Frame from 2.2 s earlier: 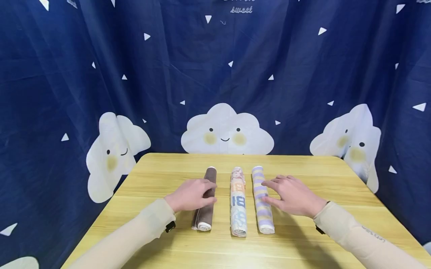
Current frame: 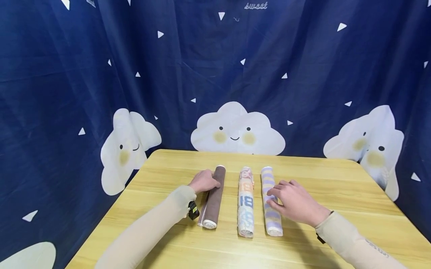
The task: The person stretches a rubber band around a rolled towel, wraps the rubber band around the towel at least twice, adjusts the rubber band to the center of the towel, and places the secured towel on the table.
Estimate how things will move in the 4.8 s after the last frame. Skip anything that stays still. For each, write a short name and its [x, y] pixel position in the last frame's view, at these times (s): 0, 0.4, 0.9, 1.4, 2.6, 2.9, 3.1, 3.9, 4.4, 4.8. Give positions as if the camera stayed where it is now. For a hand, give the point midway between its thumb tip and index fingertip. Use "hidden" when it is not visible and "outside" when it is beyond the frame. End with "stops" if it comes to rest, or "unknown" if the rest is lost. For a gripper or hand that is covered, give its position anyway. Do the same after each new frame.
brown rolled towel: [215, 197] [214, 197] [212, 198] [215, 195] [230, 189] [233, 189] [233, 188] [232, 193] [231, 191] [226, 189]
left hand: [214, 185] [217, 180] [219, 183] [220, 180] [228, 172] [232, 174] [234, 174] [235, 173] [233, 171] [228, 171]
right hand: [267, 200] [268, 202] [267, 201] [260, 196] [230, 181] [230, 180] [230, 180] [229, 183] [232, 184] [257, 181]

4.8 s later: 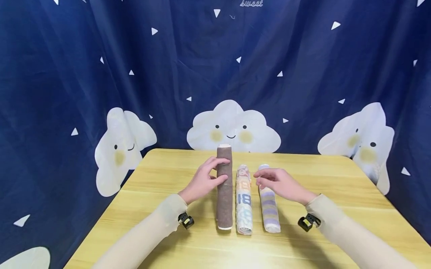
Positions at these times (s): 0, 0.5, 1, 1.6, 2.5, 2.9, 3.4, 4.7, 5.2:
thin tan rubber band: [285, 187] [285, 187] [285, 187] [283, 186] [284, 187] [286, 186] hidden [278, 174] [271, 171]
right hand: [255, 179] [284, 178] [288, 191] [286, 194] [288, 191] [289, 190] unknown

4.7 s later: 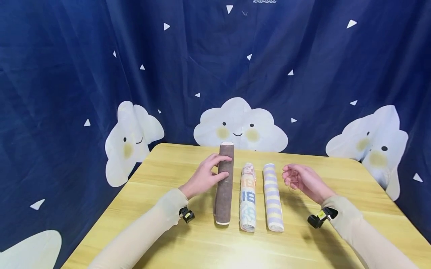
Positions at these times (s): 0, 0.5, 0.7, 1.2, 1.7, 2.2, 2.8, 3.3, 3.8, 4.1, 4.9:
brown rolled towel: [224, 184] [224, 184] [223, 185] [224, 185] [225, 185] [225, 186] [228, 189] [229, 191] [229, 193] [229, 194] [228, 197]
thin tan rubber band: [285, 174] [278, 170] [276, 170] [273, 170] [264, 171] [261, 170] [249, 161] [244, 154] [242, 154] [241, 156] [240, 166]
left hand: [229, 168] [228, 167] [228, 168] [228, 168] [229, 168] [231, 170] [235, 173] [237, 176] [238, 178] [238, 179] [239, 184]
right hand: [286, 170] [278, 166] [275, 166] [271, 166] [265, 171] [259, 169] [246, 159] [240, 152] [238, 152] [236, 154] [236, 169]

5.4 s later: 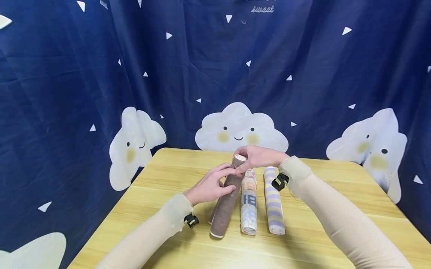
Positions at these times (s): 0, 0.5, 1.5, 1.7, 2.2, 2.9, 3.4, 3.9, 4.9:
brown rolled towel: [228, 197] [228, 196] [228, 196] [229, 196] [227, 199] [228, 190] [229, 196] [230, 194] [233, 189]
thin tan rubber band: [238, 165] [236, 163] [235, 162] [235, 162] [236, 167] [230, 164] [231, 167] [229, 165] [237, 158]
left hand: [236, 183] [235, 181] [233, 175] [233, 175] [231, 177] [226, 168] [233, 172] [231, 173] [231, 165]
right hand: [234, 167] [234, 162] [235, 160] [235, 159] [241, 159] [236, 175] [233, 172] [229, 170] [239, 161]

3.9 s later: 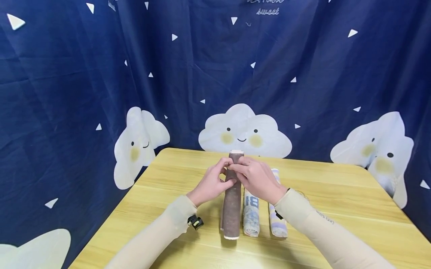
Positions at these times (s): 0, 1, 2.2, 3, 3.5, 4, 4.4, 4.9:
thin tan rubber band: [232, 165] [241, 159] [238, 166] [247, 165] [240, 156] [244, 161] [247, 167] [246, 170]
left hand: [235, 174] [234, 165] [232, 167] [239, 170] [232, 160] [237, 163] [242, 172] [239, 178]
right hand: [232, 171] [243, 162] [246, 174] [243, 159] [245, 148] [246, 152] [243, 158] [242, 166]

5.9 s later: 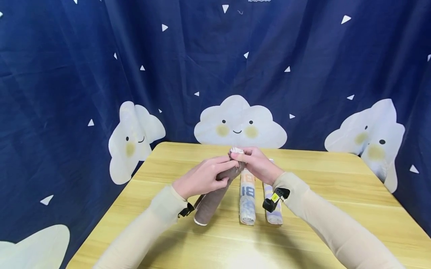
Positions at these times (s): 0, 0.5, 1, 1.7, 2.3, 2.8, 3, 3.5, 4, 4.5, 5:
brown rolled towel: [218, 188] [239, 192] [237, 194] [237, 197] [230, 185] [237, 192] [241, 193] [238, 186] [235, 183] [234, 181] [233, 179]
thin tan rubber band: [238, 164] [231, 157] [239, 160] [237, 162] [229, 156] [240, 164] [242, 171] [238, 170] [234, 164] stops
left hand: [232, 173] [230, 160] [240, 162] [232, 166] [220, 162] [236, 174] [234, 181] [237, 167] [232, 158] [236, 157] [235, 155]
right hand: [229, 156] [230, 162] [228, 165] [222, 168] [233, 156] [234, 154] [238, 154] [231, 153] [244, 154] [237, 157] [238, 159]

